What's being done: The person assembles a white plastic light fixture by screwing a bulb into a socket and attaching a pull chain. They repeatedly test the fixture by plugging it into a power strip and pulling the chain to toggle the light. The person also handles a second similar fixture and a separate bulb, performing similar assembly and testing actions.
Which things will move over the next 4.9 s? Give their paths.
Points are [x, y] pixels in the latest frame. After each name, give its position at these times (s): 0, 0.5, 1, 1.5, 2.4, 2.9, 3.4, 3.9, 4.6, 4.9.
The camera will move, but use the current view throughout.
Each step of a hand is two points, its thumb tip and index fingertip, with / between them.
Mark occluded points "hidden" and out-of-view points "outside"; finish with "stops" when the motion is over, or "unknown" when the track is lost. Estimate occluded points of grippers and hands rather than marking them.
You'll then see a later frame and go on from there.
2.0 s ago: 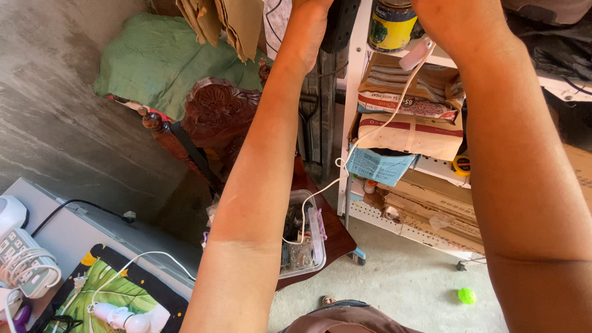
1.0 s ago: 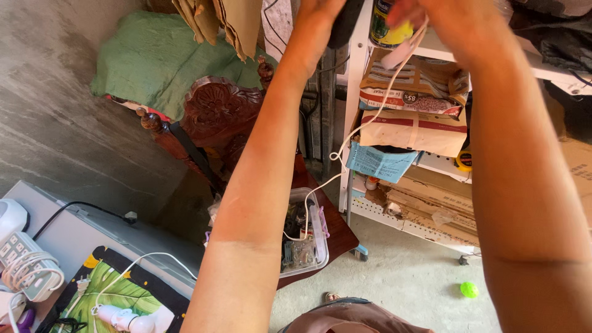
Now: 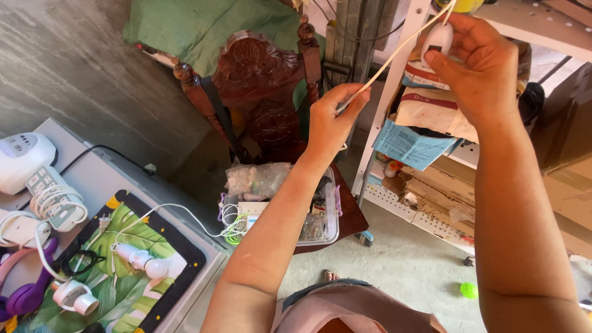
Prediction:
white inline switch on cord: [438, 43] [437, 46] [433, 41] [433, 40] [439, 38] [466, 30] hidden hidden hidden hidden
white corded lamp socket: [126, 252] [126, 252] [126, 252] [126, 252] [126, 252] [126, 252] [126, 252] [126, 252] [148, 240] [109, 245]
white pull-chain socket adapter with brass base: [142, 260] [142, 260] [142, 260] [142, 260] [142, 260] [142, 260] [142, 260] [142, 260] [160, 249] [128, 253]
small white light bulb: [157, 268] [157, 268] [157, 268] [157, 268] [157, 268] [157, 268] [157, 268] [157, 268] [177, 254] [149, 261]
left hand: [366, 96]/[364, 87] [369, 98]/[367, 90] [371, 98]/[369, 91] [372, 99]/[370, 92] [377, 101]/[375, 94] [340, 161]/[335, 139] [150, 269]/[144, 261] [120, 290]/[122, 284] [157, 232]/[172, 240] [118, 241]/[134, 237]
right hand: [429, 55]/[442, 17] [430, 58]/[442, 23] [423, 60]/[441, 13] [422, 57]/[429, 36] [432, 48]/[436, 36] [430, 52]/[443, 28] unknown

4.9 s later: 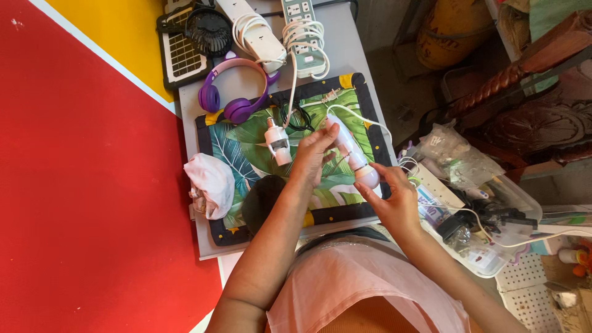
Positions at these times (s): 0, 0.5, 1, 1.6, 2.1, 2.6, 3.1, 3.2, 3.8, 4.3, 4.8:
white corded lamp socket: [335, 128] [333, 111] [321, 109] [317, 102] [311, 100] [305, 99] [317, 101] [317, 99] [320, 95] [319, 93] [323, 108]
white pull-chain socket adapter with brass base: [352, 154] [365, 133] [346, 135] [342, 129] [336, 124] [328, 123] [337, 127] [337, 126] [339, 123] [339, 122] [337, 141]
small white light bulb: [366, 177] [390, 149] [363, 153] [357, 144] [351, 140] [343, 140] [347, 143] [349, 142] [352, 142] [352, 141] [349, 165]
left hand: [335, 127]/[341, 132] [326, 111]/[339, 104] [319, 113]/[324, 98] [317, 109]/[320, 91] [312, 108]/[315, 90] [306, 105]/[308, 89] [321, 108]/[322, 93] [319, 108]/[320, 93] [317, 103]/[325, 88] [317, 101]/[326, 87] [312, 110]/[330, 97]
right hand: [359, 187]/[374, 164] [354, 183]/[350, 151] [354, 181]/[347, 193] [361, 178]/[351, 189] [353, 184]/[344, 198] [357, 193]/[351, 209] [360, 186]/[353, 200] [361, 183]/[354, 198] [356, 184]/[350, 198] [349, 196]/[345, 208] [347, 196]/[344, 196]

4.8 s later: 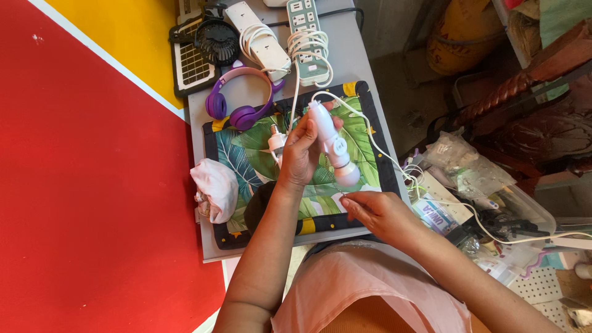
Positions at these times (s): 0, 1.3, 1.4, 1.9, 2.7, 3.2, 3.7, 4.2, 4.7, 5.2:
white corded lamp socket: [321, 118] [339, 138] [339, 138] [335, 135] [351, 138] [351, 146] [347, 146] [334, 147] [336, 148] [342, 151]
white pull-chain socket adapter with brass base: [336, 151] [347, 173] [348, 173] [347, 169] [359, 170] [364, 170] [363, 172] [348, 179] [353, 174] [356, 183]
small white light bulb: [347, 174] [355, 205] [355, 206] [355, 198] [365, 198] [371, 197] [367, 201] [364, 205] [363, 199] [368, 212]
left hand: [311, 120]/[329, 106] [322, 138]/[352, 128] [322, 138]/[352, 127] [320, 135]/[345, 123] [353, 143]/[353, 134] [352, 151]/[348, 134] [356, 155]/[339, 140] [333, 156]/[336, 138] [337, 155]/[336, 141] [339, 156]/[342, 138]
right hand: [346, 204]/[344, 204] [366, 184]/[349, 181] [361, 188]/[347, 183] [357, 188]/[350, 169] [354, 183]/[359, 174] [356, 182]/[369, 172] [354, 184]/[370, 171] [357, 173]/[343, 175] [354, 180]/[361, 169] [368, 178]/[351, 164]

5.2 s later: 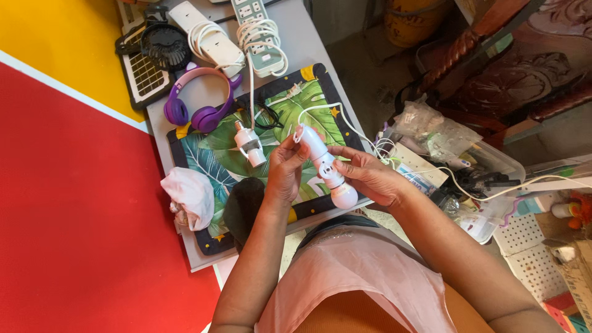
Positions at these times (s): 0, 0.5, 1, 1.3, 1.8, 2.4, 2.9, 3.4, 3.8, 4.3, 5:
white corded lamp socket: [310, 140] [311, 141] [314, 142] [304, 136] [288, 139] [285, 143] stops
white pull-chain socket adapter with brass base: [328, 169] [331, 165] [333, 170] [330, 170] [340, 152] [340, 148] [338, 143] [332, 146] [327, 147] [331, 138] [335, 143]
small white light bulb: [344, 195] [348, 191] [346, 194] [348, 197] [326, 181] [317, 174] [313, 173] [307, 176] [304, 179] [298, 179] [219, 170]
left hand: [307, 145]/[309, 127] [317, 145]/[310, 138] [315, 146]/[315, 135] [306, 137]/[301, 132] [304, 145]/[289, 134] [329, 178]/[310, 167] [327, 177]/[305, 164] [311, 174]/[307, 168] [296, 171]/[315, 183] [303, 176]/[302, 172] [236, 168]/[217, 167]
right hand: [337, 162]/[322, 151] [325, 175]/[326, 159] [335, 165]/[326, 164] [335, 171]/[328, 169] [349, 151]/[341, 150] [346, 144]/[339, 147] [343, 143]/[337, 143] [337, 144]/[332, 144] [332, 145]/[327, 146] [337, 135]/[335, 139] [344, 132]/[323, 147]

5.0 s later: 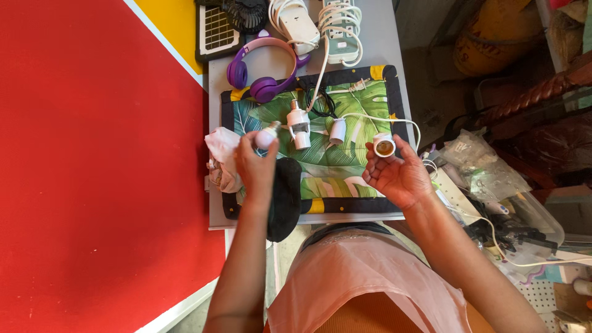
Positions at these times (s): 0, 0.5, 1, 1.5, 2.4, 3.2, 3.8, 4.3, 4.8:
white pull-chain socket adapter with brass base: [384, 145] [379, 149] [365, 148] [360, 153] [350, 162] [345, 168] [338, 173] stops
left hand: [277, 141]/[259, 135] [291, 140]/[276, 126] [364, 167]/[352, 145] [357, 171]/[349, 145] [351, 176]/[334, 151] [341, 181]/[334, 166] [334, 186]/[329, 171] stops
right hand: [397, 136]/[369, 145] [392, 141]/[362, 150] [377, 151]/[370, 152] [361, 161]/[359, 149] [375, 156]/[376, 150] [401, 142]/[397, 162] [352, 132]/[330, 124] [336, 134]/[333, 110] [335, 135]/[332, 113]

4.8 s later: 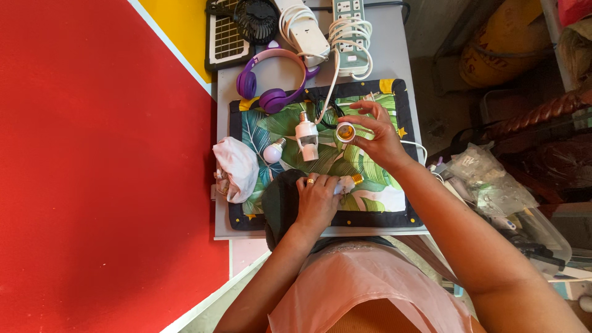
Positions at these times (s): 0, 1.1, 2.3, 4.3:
white corded lamp socket: [346, 132] [335, 144] stops
white pull-chain socket adapter with brass base: [347, 183] hidden hidden [351, 209]
left hand: [339, 196]/[338, 182] [396, 186]/[402, 165] outside [404, 239]/[403, 234]
right hand: [344, 143]/[341, 121] [476, 232]/[514, 226] outside outside

